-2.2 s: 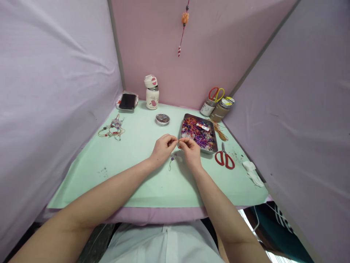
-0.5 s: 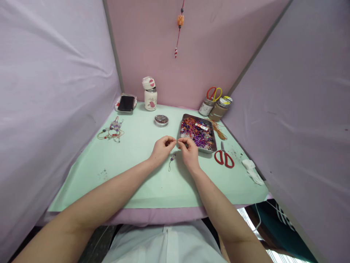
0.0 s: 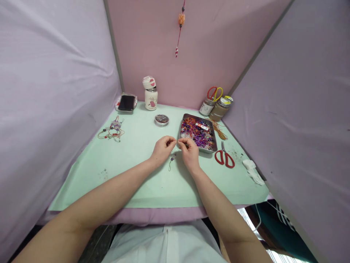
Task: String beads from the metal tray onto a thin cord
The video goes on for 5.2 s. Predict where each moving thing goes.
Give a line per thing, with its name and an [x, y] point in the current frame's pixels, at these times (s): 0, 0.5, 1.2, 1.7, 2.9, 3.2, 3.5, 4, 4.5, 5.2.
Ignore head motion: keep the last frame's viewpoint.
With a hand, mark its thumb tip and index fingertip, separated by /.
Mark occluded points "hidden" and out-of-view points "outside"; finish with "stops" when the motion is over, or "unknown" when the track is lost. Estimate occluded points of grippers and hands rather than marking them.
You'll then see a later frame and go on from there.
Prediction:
left hand: [175, 142]/[176, 143] [175, 143]/[176, 145] [179, 141]/[178, 143] [178, 142]/[177, 141] [177, 140]/[175, 138] [178, 141]/[174, 139] [177, 140]/[174, 138] [174, 139]/[172, 138] [174, 139]/[171, 139] [176, 143]/[175, 141]
right hand: [180, 142]/[178, 143] [179, 143]/[177, 145] [179, 141]/[179, 140] [181, 142]/[178, 142] [180, 141]/[177, 142] [180, 142]/[175, 141] [184, 141]/[179, 137] [179, 149]/[179, 150] [180, 150]/[179, 150] [182, 144]/[180, 139]

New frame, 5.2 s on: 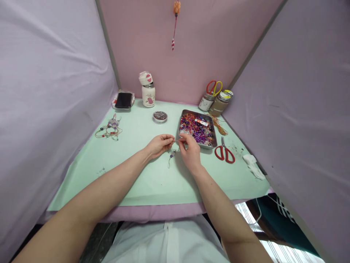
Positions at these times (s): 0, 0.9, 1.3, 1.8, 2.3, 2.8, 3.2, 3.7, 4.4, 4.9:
right hand: [181, 141]/[179, 136] [179, 142]/[179, 135] [179, 142]/[179, 135] [179, 142]/[179, 136] [179, 143]/[179, 136] [179, 145]/[178, 137] [180, 142]/[183, 137] stops

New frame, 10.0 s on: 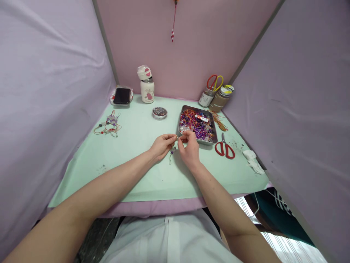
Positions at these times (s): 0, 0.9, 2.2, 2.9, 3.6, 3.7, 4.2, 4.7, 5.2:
right hand: [180, 140]/[182, 134] [180, 140]/[182, 134] [180, 140]/[182, 135] [182, 138]/[187, 134] [182, 139]/[178, 139] [183, 139]/[177, 137] [181, 141]/[175, 135] [179, 139]/[179, 140] [181, 139]/[179, 142]

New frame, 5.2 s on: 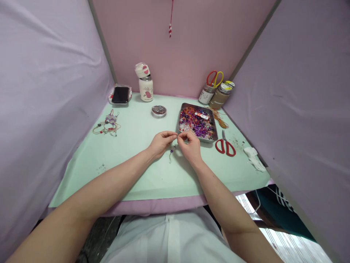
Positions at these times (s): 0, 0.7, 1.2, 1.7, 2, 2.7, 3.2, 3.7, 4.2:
left hand: [178, 137]/[177, 135] [178, 137]/[177, 135] [179, 136]/[178, 136] [177, 133]/[177, 135] [178, 135]/[178, 136] [178, 135]/[176, 136] [177, 134]/[176, 135] [172, 132]/[169, 133] [170, 131]/[168, 133]

